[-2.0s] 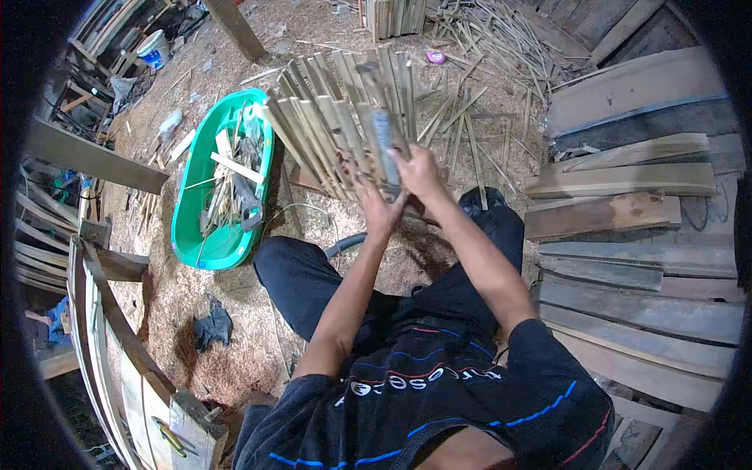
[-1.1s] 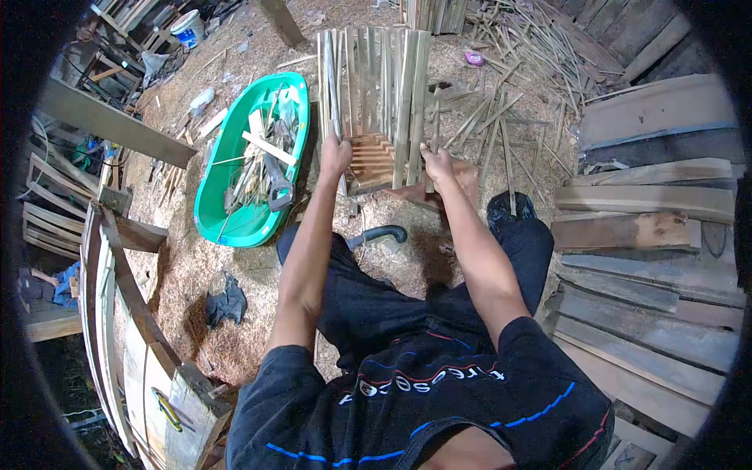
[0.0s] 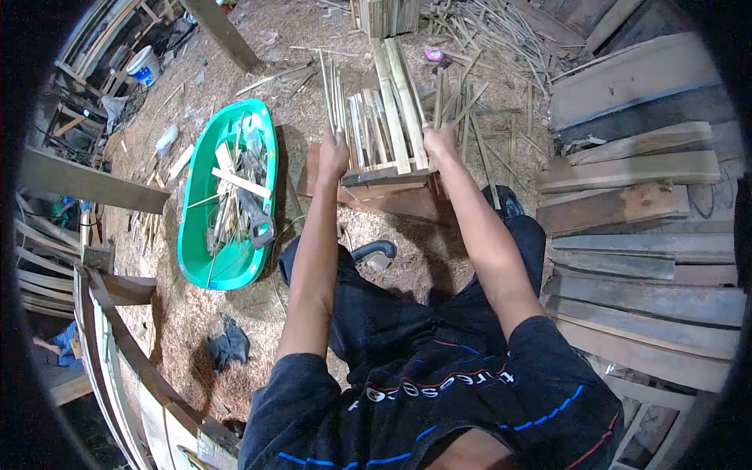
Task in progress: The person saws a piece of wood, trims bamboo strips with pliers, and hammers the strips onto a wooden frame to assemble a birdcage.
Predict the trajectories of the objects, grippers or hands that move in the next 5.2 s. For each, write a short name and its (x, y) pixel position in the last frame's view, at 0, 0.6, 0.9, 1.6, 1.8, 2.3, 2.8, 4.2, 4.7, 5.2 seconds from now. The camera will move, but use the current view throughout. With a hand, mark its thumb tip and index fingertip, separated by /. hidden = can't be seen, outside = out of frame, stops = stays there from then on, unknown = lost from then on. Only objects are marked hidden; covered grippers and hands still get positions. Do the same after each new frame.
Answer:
hammer with wooden handle: (439, 100) (438, 98) (439, 97) (440, 111) (452, 122) (512, 183) (500, 207) (485, 177) (495, 187) (514, 188)
grey-stained bamboo strip: hidden hidden hidden hidden hidden (491, 165) (486, 165) (483, 159) (486, 163) (498, 151)
left hand: (340, 133)/(333, 124) (340, 129)/(338, 117) (343, 127)/(337, 116) (367, 145)/(361, 146) (384, 144)/(383, 140) (478, 216)/(486, 206) (481, 227)/(480, 219) (470, 198)/(472, 196) (462, 199)/(466, 192) (466, 197)/(467, 192)
right hand: (426, 127)/(426, 130) (424, 119)/(432, 123) (424, 121)/(432, 124) (428, 128)/(433, 126) (439, 137)/(440, 137) (509, 206)/(510, 203) (494, 234)/(500, 228) (479, 198)/(482, 201) (490, 206)/(496, 205) (499, 195)/(497, 195)

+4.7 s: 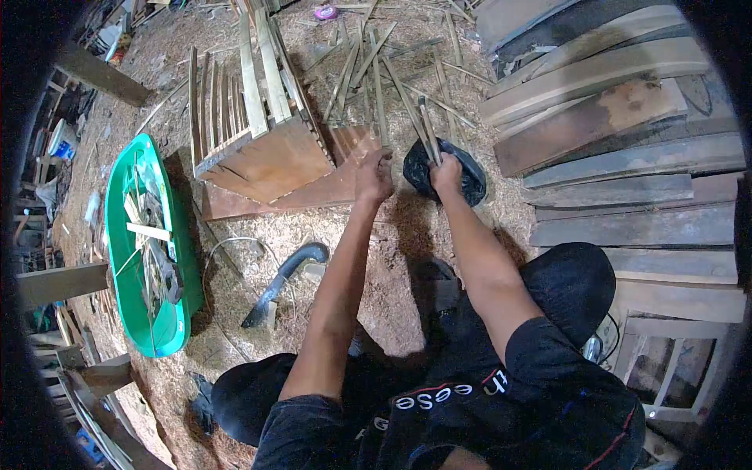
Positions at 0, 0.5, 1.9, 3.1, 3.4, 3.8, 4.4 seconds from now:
hammer with wooden handle: (430, 133) (454, 127) (316, 72) (246, 122) (242, 125) (245, 115) (245, 114)
grey-stained bamboo strip: (409, 107) (418, 85) (266, 34) (245, 97) (240, 96) (235, 97) (224, 91)
left hand: (386, 161)/(389, 151) (391, 157)/(391, 150) (224, 94)/(211, 91) (263, 142)/(261, 153) (261, 145)/(259, 154) (260, 137)/(258, 155) (258, 140)/(257, 155)
right hand: (431, 160)/(438, 156) (437, 141)/(435, 143) (295, 99)/(301, 104) (282, 172)/(291, 162) (278, 174)/(285, 162) (278, 170)/(284, 157) (281, 168)/(284, 156)

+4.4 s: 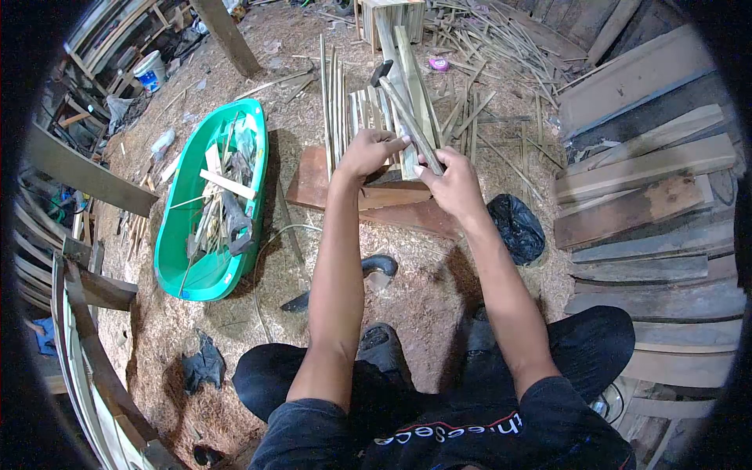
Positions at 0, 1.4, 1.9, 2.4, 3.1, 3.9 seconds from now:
hammer with wooden handle: (408, 119) (411, 119) (396, 105) (419, 97) (384, 103) (373, 105)
grey-stained bamboo strip: (396, 94) (396, 97) (397, 91) (392, 83) (382, 87) hidden
left hand: (408, 142)/(397, 155) (408, 140)/(400, 144) (403, 122)/(399, 130) (347, 94)/(343, 88) (362, 113)/(362, 114) (367, 137)/(364, 132)
right hand: (422, 171)/(425, 163) (421, 168)/(425, 161) (408, 141)/(419, 134) (407, 115)/(412, 121) (379, 128)/(385, 132) (382, 133)/(389, 127)

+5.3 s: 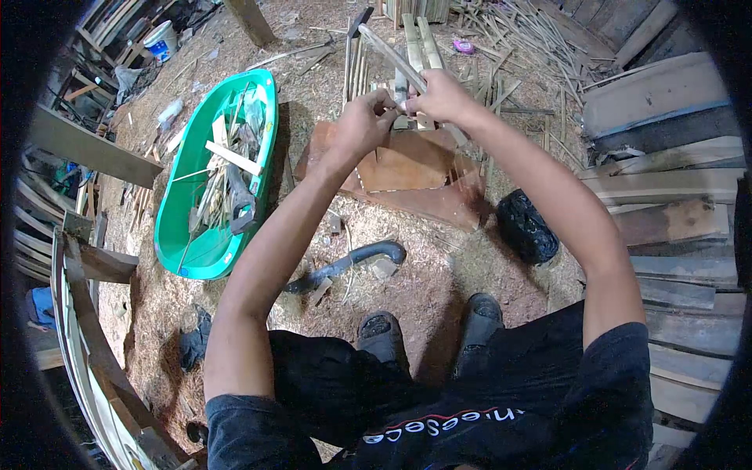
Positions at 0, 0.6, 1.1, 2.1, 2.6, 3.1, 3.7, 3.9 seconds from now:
hammer with wooden handle: (397, 63) (397, 47) (378, 60) (424, 55) stops
grey-stained bamboo strip: (401, 80) (397, 75) (379, 76) (393, 57) stops
left hand: (396, 112)/(391, 107) (394, 115)/(391, 110) (395, 117)/(391, 111) (372, 93)/(381, 91) (378, 98)/(379, 97) (391, 103)/(393, 99) stops
right hand: (406, 104)/(410, 96) (409, 83)/(410, 78) (393, 94)/(398, 81) (398, 83)/(408, 74) stops

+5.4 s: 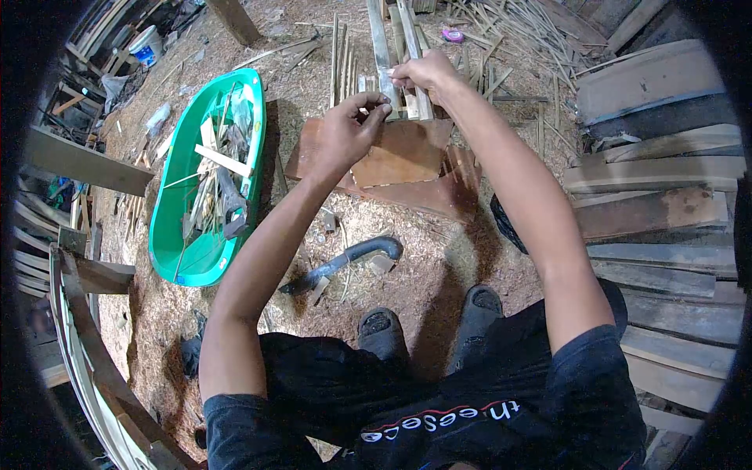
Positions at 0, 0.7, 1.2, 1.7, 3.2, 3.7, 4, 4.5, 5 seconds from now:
hammer with wooden handle: (412, 45) (395, 49) (381, 57) (392, 57) (394, 51) stops
grey-stained bamboo strip: (381, 53) (376, 79) (371, 71) (372, 68) (381, 70) stops
right hand: (393, 73)/(396, 72) (395, 81)/(400, 84) (381, 90)/(384, 92) (381, 85)/(385, 86) (385, 82)/(387, 80) stops

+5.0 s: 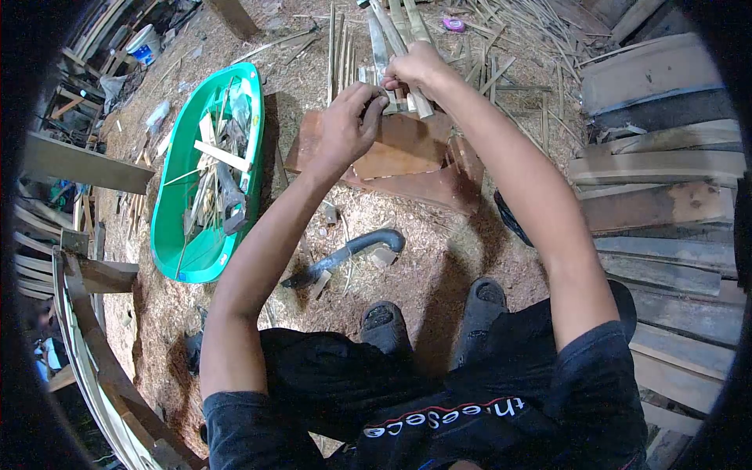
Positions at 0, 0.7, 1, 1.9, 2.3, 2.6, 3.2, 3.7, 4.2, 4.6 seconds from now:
bamboo birdcage frame with wooden base: (390, 103) (390, 103) (390, 103) (390, 103) (390, 103) (390, 103) (390, 103) (390, 103) (390, 103) (387, 86)
hammer with wooden handle: (395, 40) (388, 44) (395, 33) (448, 85) (443, 71) (443, 85) (441, 83) (443, 96) (380, 40) (356, 48)
grey-stained bamboo strip: (380, 54) (377, 60) (374, 59) (374, 54) (374, 51) (373, 45) (373, 47) (372, 49) (378, 57) (363, 34)
right hand: (387, 72)/(389, 73) (387, 68)/(391, 66) (423, 58)/(438, 64) (497, 114)/(508, 113) (495, 110)/(511, 112) (495, 111)/(509, 113) (492, 116)/(509, 117) (491, 121)/(508, 125) (387, 65)/(393, 65) (377, 75)/(382, 70)

